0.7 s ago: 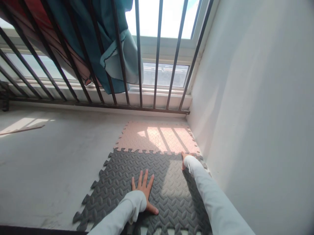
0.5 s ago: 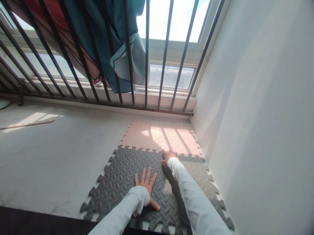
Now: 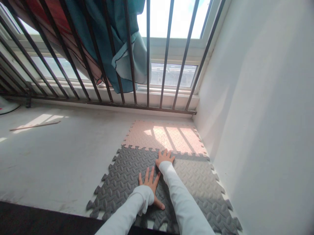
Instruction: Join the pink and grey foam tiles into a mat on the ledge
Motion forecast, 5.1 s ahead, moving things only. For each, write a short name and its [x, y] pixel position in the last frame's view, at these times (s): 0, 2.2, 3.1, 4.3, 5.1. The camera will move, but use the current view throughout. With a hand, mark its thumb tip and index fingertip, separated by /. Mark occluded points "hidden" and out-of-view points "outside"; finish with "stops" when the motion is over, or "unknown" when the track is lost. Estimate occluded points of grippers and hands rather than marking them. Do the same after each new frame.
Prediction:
left hand: [163, 208]/[159, 172] [162, 199]/[160, 173] [159, 209]/[158, 173] [162, 210]/[158, 173] [164, 210]/[158, 172]
right hand: [157, 160]/[159, 152] [143, 155]/[143, 144] [192, 162]/[199, 156] [184, 161]/[192, 155] [159, 158]/[161, 150]

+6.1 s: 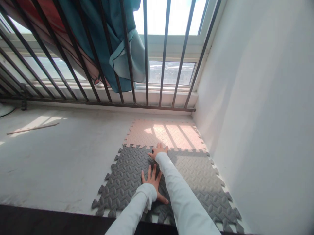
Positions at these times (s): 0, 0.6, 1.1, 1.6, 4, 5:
grey foam tile: [135, 178] [135, 178] [135, 178] [133, 180] [123, 230] [46, 195]
left hand: [167, 202]/[161, 170] [168, 203]/[162, 170] [162, 226]/[164, 191] [161, 208]/[158, 198] [151, 188]/[155, 166] [61, 200]/[79, 189]
right hand: [148, 153]/[153, 149] [183, 206]/[186, 187] [182, 208]/[188, 190] unknown

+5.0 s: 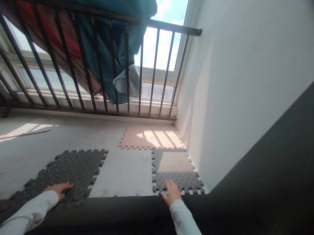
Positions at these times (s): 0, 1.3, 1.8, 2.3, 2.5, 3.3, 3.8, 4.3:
grey foam tile: [64, 175] [108, 147] [108, 147] [108, 147] [108, 147] hidden hidden hidden
pink foam tile: [137, 137] [141, 136] [142, 134] [134, 119] [110, 119] [65, 178] [57, 182] [53, 184]
left hand: [64, 190]/[79, 182] [149, 150]/[148, 143] [151, 142]/[153, 143] [126, 113]/[125, 114] [95, 132]/[98, 124] [68, 205]/[82, 196] [72, 202]/[86, 192] [86, 196]/[92, 194]
right hand: [163, 194]/[164, 181] [160, 166]/[163, 148] [160, 166]/[163, 149] [162, 166]/[163, 148] [161, 165]/[164, 148] [160, 176]/[164, 169] [155, 192]/[158, 183] [157, 194]/[160, 185]

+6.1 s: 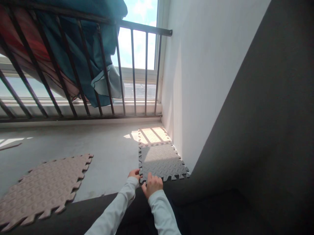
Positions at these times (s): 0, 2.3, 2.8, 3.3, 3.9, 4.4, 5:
pink foam tile: [153, 135] [134, 118] [100, 144] [45, 186] [44, 187] stops
grey foam tile: [161, 161] [164, 171] stops
left hand: [143, 176]/[143, 168] [122, 129]/[119, 128] unknown
right hand: [146, 184]/[148, 176] [150, 179]/[155, 168] [153, 177]/[158, 169] [157, 181]/[161, 173] stops

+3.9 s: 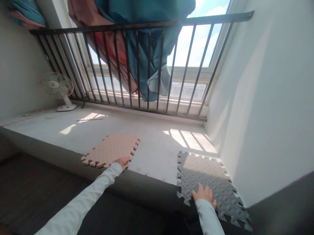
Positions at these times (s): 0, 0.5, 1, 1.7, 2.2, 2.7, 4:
grey foam tile: [208, 183] [208, 183] [208, 183] [208, 183] [208, 183] [208, 183] [122, 137]

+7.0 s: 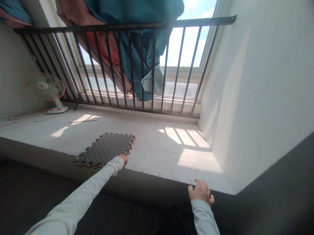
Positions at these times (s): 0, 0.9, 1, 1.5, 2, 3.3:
grey foam tile: [107, 149] [107, 149] [107, 150] [107, 150] [107, 150] [170, 169]
left hand: [126, 165]/[127, 163] [120, 172]/[122, 171] [120, 171]/[122, 171] [120, 169]/[122, 169] [114, 173]/[118, 166] [179, 192]/[186, 180]
right hand: [194, 185]/[195, 181] [193, 185]/[195, 181] [193, 186]/[195, 180] [193, 186]/[195, 181] [192, 185]/[194, 180] [200, 187]/[204, 181]

